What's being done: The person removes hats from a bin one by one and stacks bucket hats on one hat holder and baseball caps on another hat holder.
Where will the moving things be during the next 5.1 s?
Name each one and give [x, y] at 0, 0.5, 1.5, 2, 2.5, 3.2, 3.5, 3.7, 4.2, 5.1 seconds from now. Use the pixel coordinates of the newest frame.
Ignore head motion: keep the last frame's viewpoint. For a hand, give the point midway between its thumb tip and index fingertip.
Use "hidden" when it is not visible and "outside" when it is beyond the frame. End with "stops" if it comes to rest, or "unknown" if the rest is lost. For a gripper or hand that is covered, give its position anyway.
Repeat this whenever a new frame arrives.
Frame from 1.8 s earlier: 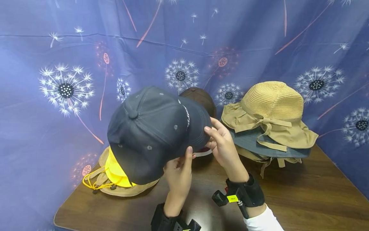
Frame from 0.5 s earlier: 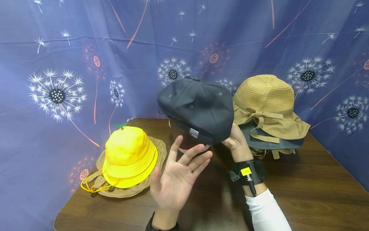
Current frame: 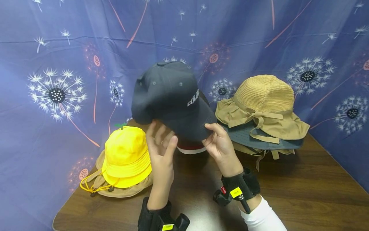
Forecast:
navy COLORADO baseball cap: [171, 101] [165, 106] [175, 116] [174, 143] [174, 124] [173, 120] [173, 120] [173, 120] [179, 102] [188, 96]
left hand: [169, 130] [156, 126] [139, 136] unknown
right hand: [208, 119] [199, 129] [186, 138] [156, 171] [173, 155] [203, 120] [202, 120] [202, 119] [207, 108] [208, 104]

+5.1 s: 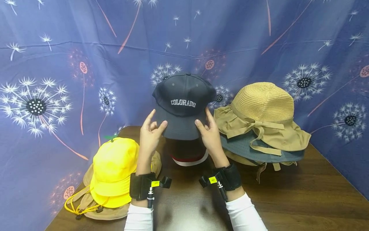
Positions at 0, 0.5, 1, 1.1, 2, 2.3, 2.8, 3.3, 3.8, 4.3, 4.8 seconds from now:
navy COLORADO baseball cap: [183, 105] [183, 110] [183, 115] [182, 116] [184, 121] [183, 120] [183, 122] [184, 123] stops
left hand: [163, 116] [168, 122] [170, 129] [170, 130] [171, 137] [171, 134] [169, 131] [168, 131] [168, 132] [167, 133] [127, 139]
right hand: [205, 113] [205, 116] [205, 123] [204, 124] [204, 129] [206, 127] [206, 126] [207, 126] [207, 126] [208, 127] [204, 130]

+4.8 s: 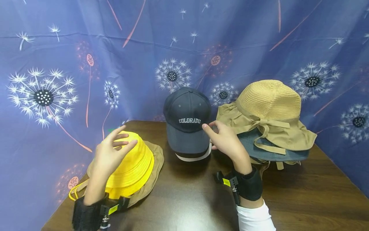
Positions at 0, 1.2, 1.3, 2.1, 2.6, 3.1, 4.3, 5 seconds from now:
yellow bucket hat with green sprout: [128, 160] [122, 159] [121, 159] [119, 147] [119, 145] [120, 142] [147, 154] [153, 148]
left hand: [132, 133] [108, 166] [108, 166] [106, 156] [81, 154] [79, 160] unknown
right hand: [208, 126] [138, 159] [138, 159] [141, 145] [149, 137] [154, 132] [186, 129] [204, 125]

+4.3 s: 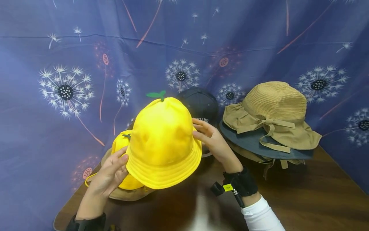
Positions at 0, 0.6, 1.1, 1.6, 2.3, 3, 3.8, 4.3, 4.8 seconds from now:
yellow bucket hat with green sprout: [164, 142] [172, 135] [173, 136] [179, 136] [172, 138] [170, 142] [171, 145] [191, 144] [188, 133]
right hand: [195, 125] [212, 122] [213, 124] [220, 123] [215, 124] stops

